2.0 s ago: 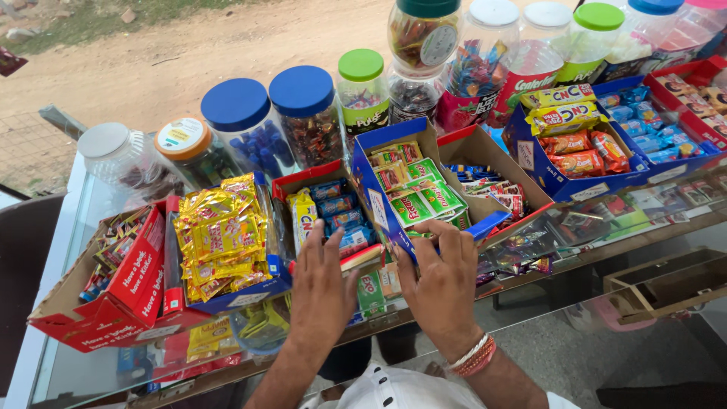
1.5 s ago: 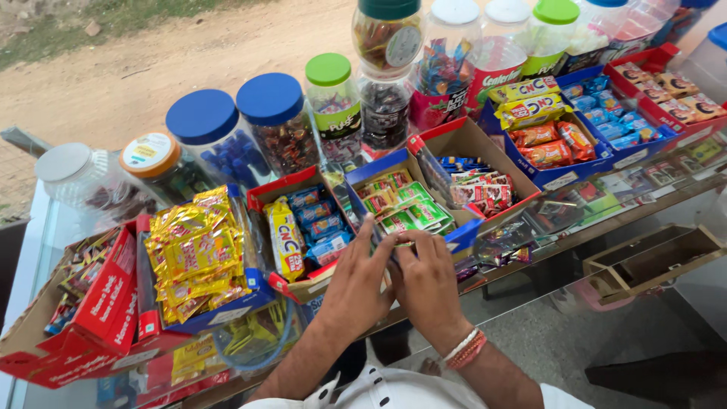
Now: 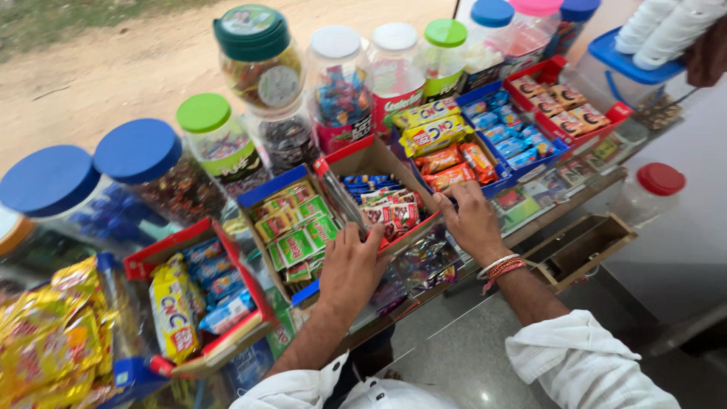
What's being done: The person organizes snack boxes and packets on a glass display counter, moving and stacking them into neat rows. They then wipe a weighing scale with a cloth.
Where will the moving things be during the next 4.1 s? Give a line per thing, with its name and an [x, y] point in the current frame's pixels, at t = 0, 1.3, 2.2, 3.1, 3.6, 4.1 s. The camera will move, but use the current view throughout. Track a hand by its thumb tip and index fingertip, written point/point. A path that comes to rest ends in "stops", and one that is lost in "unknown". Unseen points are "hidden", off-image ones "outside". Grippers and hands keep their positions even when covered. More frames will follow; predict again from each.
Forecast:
blue box of green sachets: [291, 233] [291, 233] [291, 233] [291, 233] [311, 221] [320, 219]
red box of red and dark blue sachets: [378, 195] [394, 196] stops
left hand: [389, 259]/[381, 225] [410, 254]/[397, 233] [408, 256]/[394, 229] [408, 258]/[396, 227] [379, 263]/[369, 247] [265, 326]/[224, 317]
right hand: [437, 196]/[448, 195] [512, 173]/[523, 168] [585, 130]/[590, 130] [491, 205]/[501, 188] [428, 242]/[429, 223] [340, 294]/[331, 271]

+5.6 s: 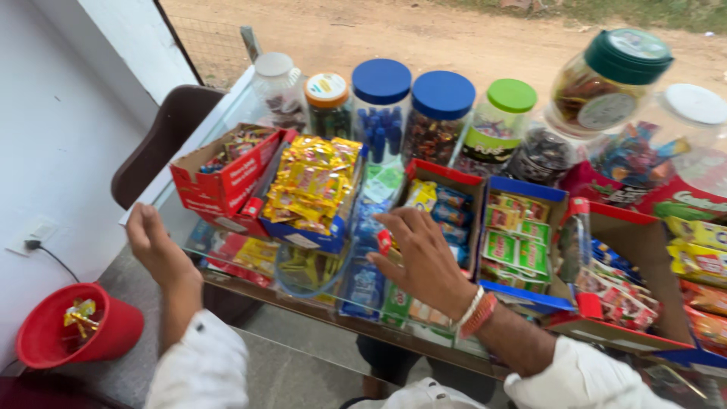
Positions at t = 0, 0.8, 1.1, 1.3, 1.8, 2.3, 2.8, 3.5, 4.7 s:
red box of yellow and blue biscuit packs: [437, 222] [423, 213] stops
blue box of yellow packets: [314, 191] [319, 183] [327, 189] stops
red KitKat box of candies: [229, 168] [240, 163] [252, 167] [254, 166] [254, 166] [237, 163] [243, 161] [203, 130] [201, 156]
red box of red-and-white packets: [256, 199] [255, 186] [261, 185] stops
left hand: [148, 209]/[141, 200] [224, 200]/[226, 183] [221, 180]/[237, 175] [235, 199]/[241, 189] [234, 198]/[237, 188] [208, 165]/[202, 138] [234, 188]/[228, 161] [164, 163]/[155, 147] [176, 204]/[169, 194]
right hand: [374, 259]/[379, 217] [327, 233]/[358, 172] [342, 248]/[372, 185] [366, 242]/[385, 194] [371, 243]/[382, 207] [368, 242]/[374, 205] [306, 239]/[302, 207] [324, 266]/[318, 230] [308, 278]/[304, 246]

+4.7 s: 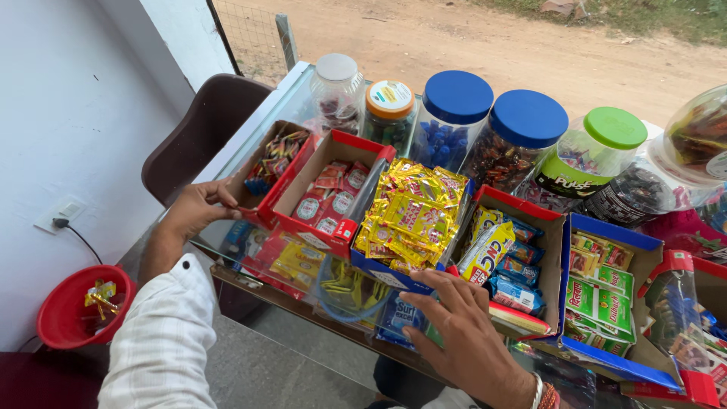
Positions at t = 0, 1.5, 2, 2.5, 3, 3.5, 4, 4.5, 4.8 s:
red KitKat box of candies: [270, 170] [287, 166] stops
left hand: [237, 218]/[231, 208] [295, 233]/[292, 217] [296, 233]/[299, 211] [331, 252]/[333, 231] [327, 248]/[330, 239] [349, 267]/[351, 215] [582, 381]/[609, 319] outside outside
right hand: [410, 333]/[405, 296] [450, 302]/[454, 261] [463, 309]/[470, 268] [474, 311]/[481, 278] [445, 310]/[451, 296] [492, 325]/[507, 311] [603, 358]/[629, 328] outside outside

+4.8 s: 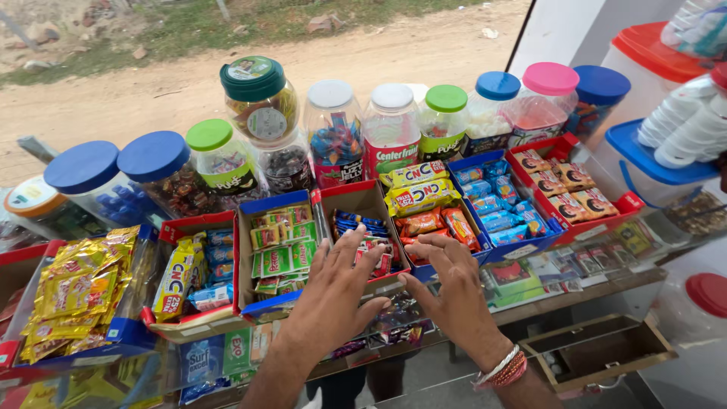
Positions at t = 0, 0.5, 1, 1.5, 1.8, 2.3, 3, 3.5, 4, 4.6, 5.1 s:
reddish-brown cloth: hidden hidden outside outside outside outside outside [540, 260] [490, 326] outside outside
left hand: [386, 303]/[378, 245] [361, 283]/[354, 230] [385, 281]/[387, 230] [552, 289]/[555, 231] [590, 286]/[591, 223] [553, 272]/[544, 213] [672, 273]/[613, 172] [553, 267]/[532, 222] [514, 340]/[477, 260] outside outside
right hand: [404, 278]/[412, 246] [369, 248]/[376, 215] [398, 254]/[404, 221] [579, 245]/[595, 211] outside outside outside [628, 214]/[602, 173] [529, 326]/[504, 270] outside outside

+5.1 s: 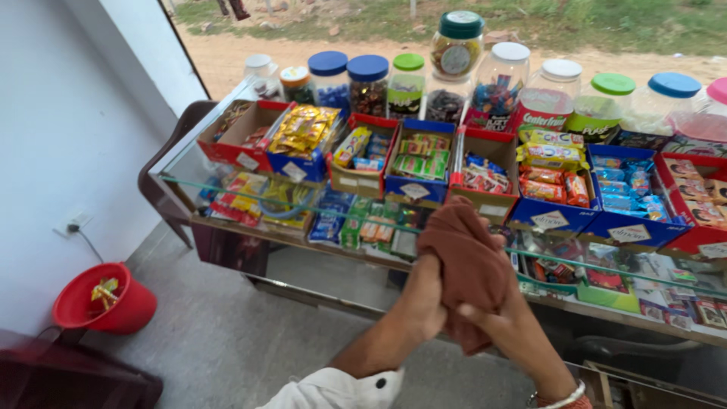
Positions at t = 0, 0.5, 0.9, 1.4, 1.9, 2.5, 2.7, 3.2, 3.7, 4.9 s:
reddish-brown cloth: [468, 267] [478, 358] [398, 317] [323, 357] outside hidden hidden hidden hidden hidden
left hand: [440, 241]/[482, 231] [461, 305]/[484, 308] [376, 303]/[378, 282] [360, 352]/[389, 329] outside unknown
right hand: [456, 305]/[482, 236] [507, 355]/[489, 323] [429, 313]/[441, 293] [361, 383]/[444, 352] outside unknown

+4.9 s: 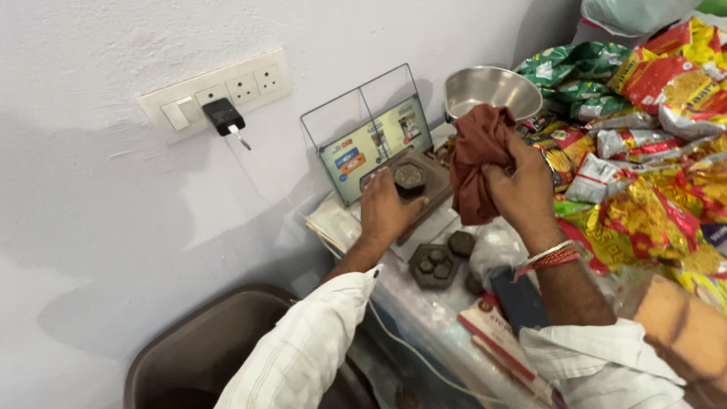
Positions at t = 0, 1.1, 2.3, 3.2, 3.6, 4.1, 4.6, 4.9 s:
reddish-brown cloth: [479, 159] [437, 188] [430, 126] [423, 206] [444, 190] [514, 157] [573, 166] [572, 176]
hexagonal iron weight: [409, 177] [409, 165] [425, 148] [412, 166] [403, 176] [428, 224] [473, 228] [475, 234]
left hand: [424, 201]/[386, 167] [426, 182]/[407, 111] [454, 174]/[423, 117] [440, 187]/[412, 147] [427, 200]/[406, 159] [447, 247]/[435, 202] [491, 245]/[469, 206] [489, 241]/[468, 216]
right hand: [486, 164]/[490, 129] [436, 155]/[439, 145] [462, 149]/[443, 139] [458, 159]/[443, 147] [454, 168]/[455, 161] [524, 150]/[536, 138] [585, 165]/[594, 156] [586, 174]/[596, 166]

